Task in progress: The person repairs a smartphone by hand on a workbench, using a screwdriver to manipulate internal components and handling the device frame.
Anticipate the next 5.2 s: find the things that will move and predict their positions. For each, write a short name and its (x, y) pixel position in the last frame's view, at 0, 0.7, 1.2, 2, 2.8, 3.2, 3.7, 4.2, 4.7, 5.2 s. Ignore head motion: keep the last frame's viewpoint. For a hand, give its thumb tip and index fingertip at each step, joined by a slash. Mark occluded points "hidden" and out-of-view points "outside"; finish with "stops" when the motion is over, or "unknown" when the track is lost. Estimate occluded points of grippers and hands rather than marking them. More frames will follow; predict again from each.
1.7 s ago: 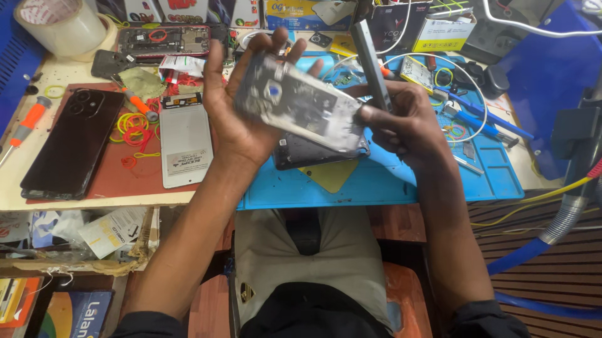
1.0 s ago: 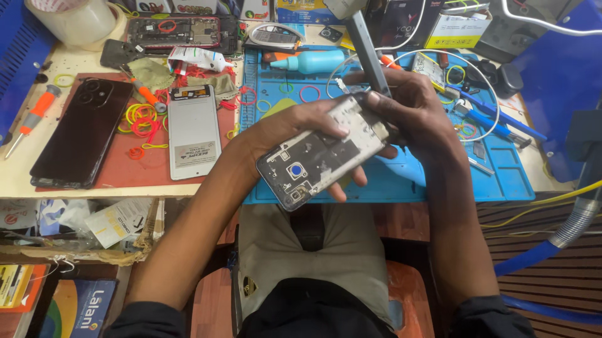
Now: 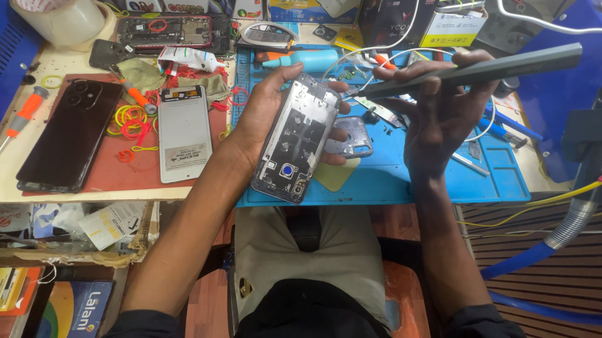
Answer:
grey electric screwdriver: (466, 73) (445, 84) (445, 87) (444, 89) (444, 89) (446, 89) (444, 89) (443, 90) (443, 90) (458, 81)
left hand: (297, 62)/(348, 88) (307, 71)/(343, 97) (309, 68)/(340, 99) (312, 69)/(342, 102) (311, 70)/(342, 103) (313, 69)/(342, 103) (312, 69)/(340, 104) (312, 70)/(341, 104) (312, 70)/(341, 104) (313, 74)/(345, 104)
right hand: (430, 78)/(455, 58) (407, 89)/(431, 69) (399, 91)/(427, 72) (403, 91)/(427, 76) (403, 90)/(430, 74) (404, 90)/(429, 76) (402, 91)/(428, 79) (402, 92)/(428, 75) (403, 93)/(429, 75) (419, 82)/(443, 69)

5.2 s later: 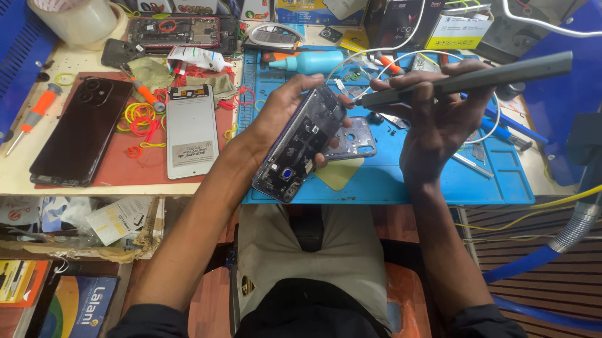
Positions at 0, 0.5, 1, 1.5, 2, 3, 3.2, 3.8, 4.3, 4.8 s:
smartphone with back cover removed: (301, 145) (309, 143) (297, 120) (303, 137) stops
grey electric screwdriver: (463, 82) (438, 71) (459, 76) (453, 91) (456, 92) (446, 97) (447, 95) stops
left hand: (317, 74)/(348, 104) (360, 148)/(342, 116) (317, 51)/(346, 80) (324, 66)/(353, 92) (321, 66)/(353, 96) (325, 66)/(349, 98) (322, 60)/(348, 100) (325, 61)/(350, 106) stops
right hand: (423, 83)/(448, 70) (407, 77)/(427, 60) (436, 73)/(453, 58) (417, 90)/(441, 76) (419, 88)/(445, 76) (406, 93)/(429, 85) (407, 93)/(433, 81) stops

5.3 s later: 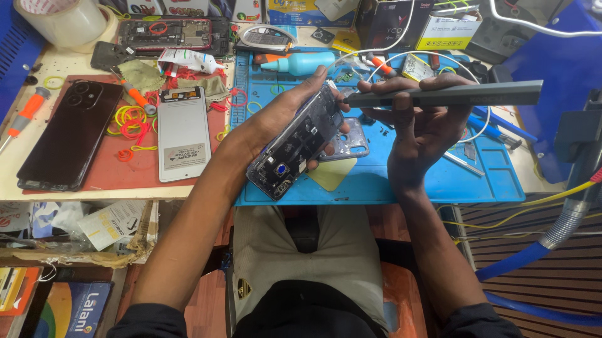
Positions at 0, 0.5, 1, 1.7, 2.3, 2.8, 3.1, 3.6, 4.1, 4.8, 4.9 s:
grey electric screwdriver: (443, 96) (442, 96) (460, 90) (433, 78) (445, 96) (443, 100) (442, 101) (446, 102) stops
left hand: (318, 63)/(346, 106) (318, 66)/(345, 107) (325, 81)/(346, 102) (341, 104)/(337, 100) (318, 78)/(347, 92) (325, 81)/(346, 90) (325, 81)/(348, 90) (326, 82)/(352, 90) stops
right hand: (404, 95)/(425, 87) (404, 93)/(426, 87) (425, 88)/(445, 77) (403, 79)/(422, 64) (408, 95)/(432, 84) (398, 95)/(426, 85) (398, 96)/(428, 81) (404, 99)/(433, 87) stops

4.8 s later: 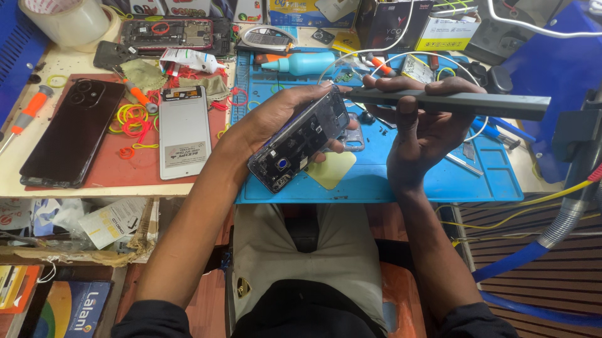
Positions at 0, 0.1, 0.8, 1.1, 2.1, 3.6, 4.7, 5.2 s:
smartphone with back cover removed: (299, 138) (299, 138) (301, 137) (283, 134) (293, 137) (290, 141) stops
grey electric screwdriver: (447, 101) (447, 101) (464, 100) (450, 80) (423, 81) (428, 97) (419, 97) (418, 95)
left hand: (327, 81)/(352, 92) (327, 82)/(352, 93) (331, 81)/(358, 92) (341, 103)/(348, 95) (339, 133)/(331, 97) (316, 78)/(339, 91) (313, 78)/(336, 93) (311, 81)/(334, 94)
right hand: (406, 96)/(433, 88) (405, 98)/(435, 85) (424, 96)/(450, 83) (422, 79)/(441, 64) (388, 85)/(408, 72) (390, 97)/(409, 90) (378, 94)/(401, 90) (378, 95)/(398, 89)

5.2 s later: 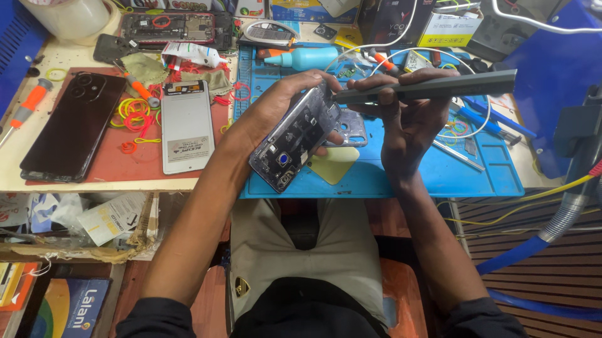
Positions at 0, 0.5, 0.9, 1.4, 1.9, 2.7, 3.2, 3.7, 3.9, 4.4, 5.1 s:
grey electric screwdriver: (424, 89) (421, 90) (422, 90) (425, 89) (430, 89) (430, 92) (437, 91) (379, 89) (382, 102) (386, 112) (386, 112)
left hand: (317, 75)/(339, 89) (317, 74)/(337, 89) (317, 77)/(338, 90) (318, 75)/(340, 90) (318, 74)/(343, 88) (318, 74)/(342, 90) (317, 74)/(342, 90) (328, 86)/(336, 81) (326, 93)/(333, 83) (313, 85)/(326, 78) (317, 90)/(332, 80)
right hand: (385, 89)/(404, 83) (382, 87)/(402, 85) (382, 87)/(402, 83) (382, 90)/(405, 80) (390, 91)/(411, 85) (392, 92)/(415, 83) (401, 90)/(423, 81) (371, 99)/(383, 90) (371, 98)/(391, 90) (367, 84)/(367, 83) (435, 115)/(442, 95)

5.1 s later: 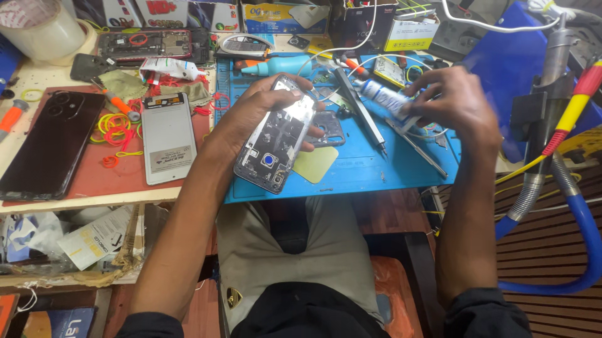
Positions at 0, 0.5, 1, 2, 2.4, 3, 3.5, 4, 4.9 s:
white and blue glue tube: (388, 100) (401, 100) stops
thin silver metal pry tool: (418, 148) (413, 147) (381, 90) (330, 96) (332, 102) (335, 98) (329, 94) (321, 96) (326, 100)
left hand: (295, 95)/(308, 86) (296, 94)/(309, 86) (298, 100)/(315, 90) (298, 95)/(312, 86) (300, 97)/(314, 83) (294, 120)/(297, 70) (288, 97)/(301, 85) (284, 91)/(309, 89) (293, 91)/(312, 98)
right hand: (405, 113)/(410, 95) (398, 140)/(403, 125) (365, 95)/(351, 82) (315, 102)/(310, 91) (318, 102)/(314, 94) (328, 102)/(321, 89) (315, 94)/(309, 79) (309, 98)/(302, 85) (314, 103)/(304, 86)

